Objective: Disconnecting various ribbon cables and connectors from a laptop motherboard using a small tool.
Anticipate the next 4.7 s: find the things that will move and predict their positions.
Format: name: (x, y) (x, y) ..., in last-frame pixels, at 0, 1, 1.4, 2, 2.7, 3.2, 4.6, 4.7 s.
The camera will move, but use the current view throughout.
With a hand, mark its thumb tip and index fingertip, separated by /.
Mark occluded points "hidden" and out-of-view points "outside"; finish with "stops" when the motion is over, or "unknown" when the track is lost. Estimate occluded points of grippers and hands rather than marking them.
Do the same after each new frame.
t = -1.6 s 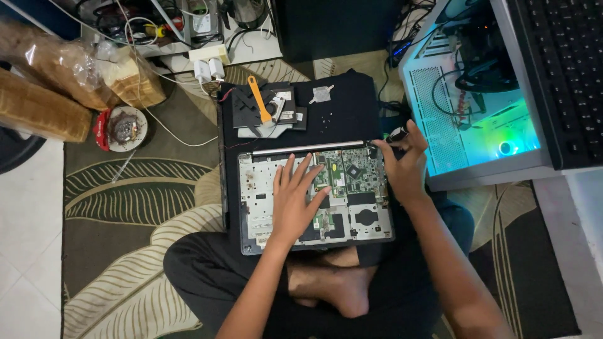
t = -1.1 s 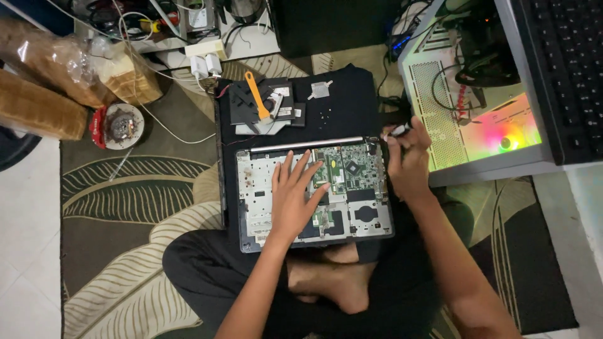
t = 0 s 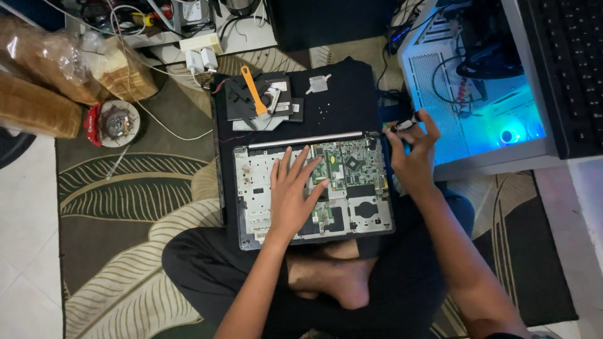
black and white screwdriver: (404, 124) (423, 156) (412, 180) (382, 188) (374, 194) (372, 194) (359, 166) (358, 165)
left hand: (331, 181)/(322, 160) (314, 177)/(314, 161) (345, 202)/(349, 201) (347, 100)/(346, 99) (320, 106)/(316, 107) (318, 126)/(316, 123) (319, 181)/(320, 184) (320, 181)/(320, 184)
right hand: (392, 133)/(423, 110) (413, 171)/(464, 117) (384, 191)/(454, 164) (365, 198)/(408, 171) (358, 204)/(400, 178) (356, 205)/(394, 177) (349, 173)/(392, 152) (347, 173)/(390, 151)

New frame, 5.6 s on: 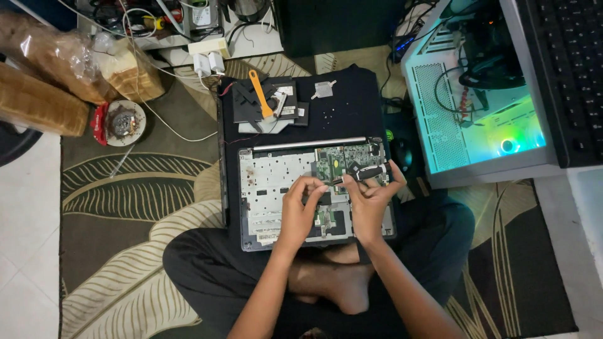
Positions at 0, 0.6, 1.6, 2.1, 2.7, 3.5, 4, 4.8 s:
black and white screwdriver: (362, 174) (361, 172) (408, 133) (403, 131) (398, 132) (392, 134) (395, 131) (366, 91)
left hand: (325, 186)/(324, 187) (325, 185)/(323, 185) (327, 184)/(322, 189) (325, 184)/(321, 192) (311, 178)/(310, 167) (322, 181)/(316, 158) stops
right hand: (348, 176)/(392, 159) (345, 180)/(393, 159) (400, 141)/(432, 120) (395, 139)/(422, 119) (384, 141)/(411, 118) (386, 142)/(408, 122) (387, 139)/(411, 118) (351, 98)/(363, 81)

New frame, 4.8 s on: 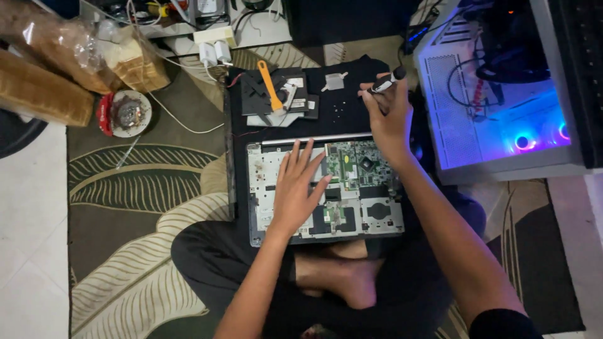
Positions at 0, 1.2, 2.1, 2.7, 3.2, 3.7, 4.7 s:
black and white screwdriver: (383, 84) (368, 92) (378, 99) (371, 100) (372, 101) (379, 100) (381, 101)
left hand: (333, 176)/(326, 154) (326, 170)/(320, 148) (315, 168)/(311, 167) (334, 132)/(336, 129) (334, 120)/(336, 107) (342, 110)/(336, 108) (341, 109)/(337, 114)
right hand: (367, 92)/(379, 73) (349, 100)/(364, 83) (357, 102)/(371, 95) (353, 102)/(366, 98) (354, 102)/(368, 98) (360, 100)/(374, 93) (362, 101)/(376, 93)

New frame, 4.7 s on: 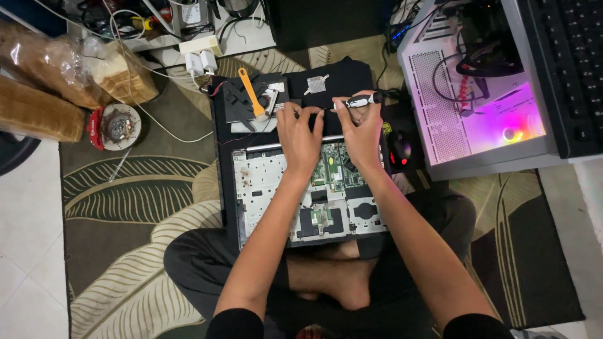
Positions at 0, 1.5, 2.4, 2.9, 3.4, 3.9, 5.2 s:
black and white screwdriver: (357, 102) (373, 162) (363, 165) (358, 149) (331, 132) (320, 139) (319, 134)
left hand: (320, 112)/(317, 117) (331, 186)/(322, 172) (324, 180)/(326, 177) (316, 181)/(306, 170) (324, 189)/(310, 161) stops
right hand: (338, 102)/(352, 94) (356, 171)/(397, 148) (346, 172)/(390, 147) (343, 155)/(384, 129) (320, 140)/(341, 111) (308, 149)/(323, 118) (310, 146)/(322, 112)

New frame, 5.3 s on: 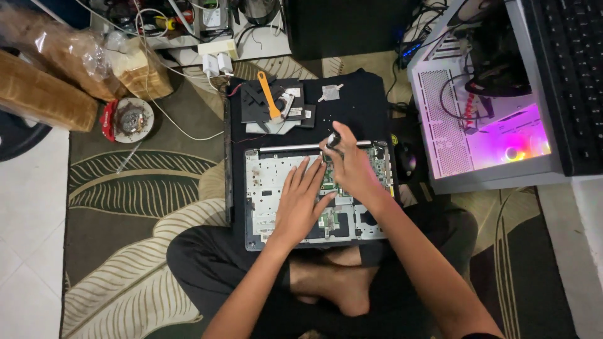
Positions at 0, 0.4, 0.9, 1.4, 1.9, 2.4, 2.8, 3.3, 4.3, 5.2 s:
black and white screwdriver: (333, 140) (331, 139) (331, 140) (333, 138) (332, 137) (333, 136) (331, 137) (333, 113) (318, 138) (338, 214)
small orange-handled brush: (269, 96) (269, 96) (269, 96) (269, 96) (269, 96) (269, 96) (269, 96) (269, 96) (303, 111) (358, 199)
left hand: (336, 194)/(325, 166) (337, 193)/(325, 167) (335, 193)/(325, 168) (336, 193)/(325, 167) (335, 192)/(324, 167) (335, 193)/(324, 167) (335, 193)/(324, 168) (335, 192)/(323, 166) (304, 177)/(308, 163) (329, 206)/(328, 205)
right hand: (330, 152)/(337, 124) (326, 151)/(334, 121) (323, 150)/(335, 122) (319, 146)/(338, 113) (319, 149)/(337, 117) (322, 150)/(336, 116) (326, 146)/(337, 115) (327, 130)/(341, 86) (297, 142)/(307, 144) (369, 228)/(370, 211)

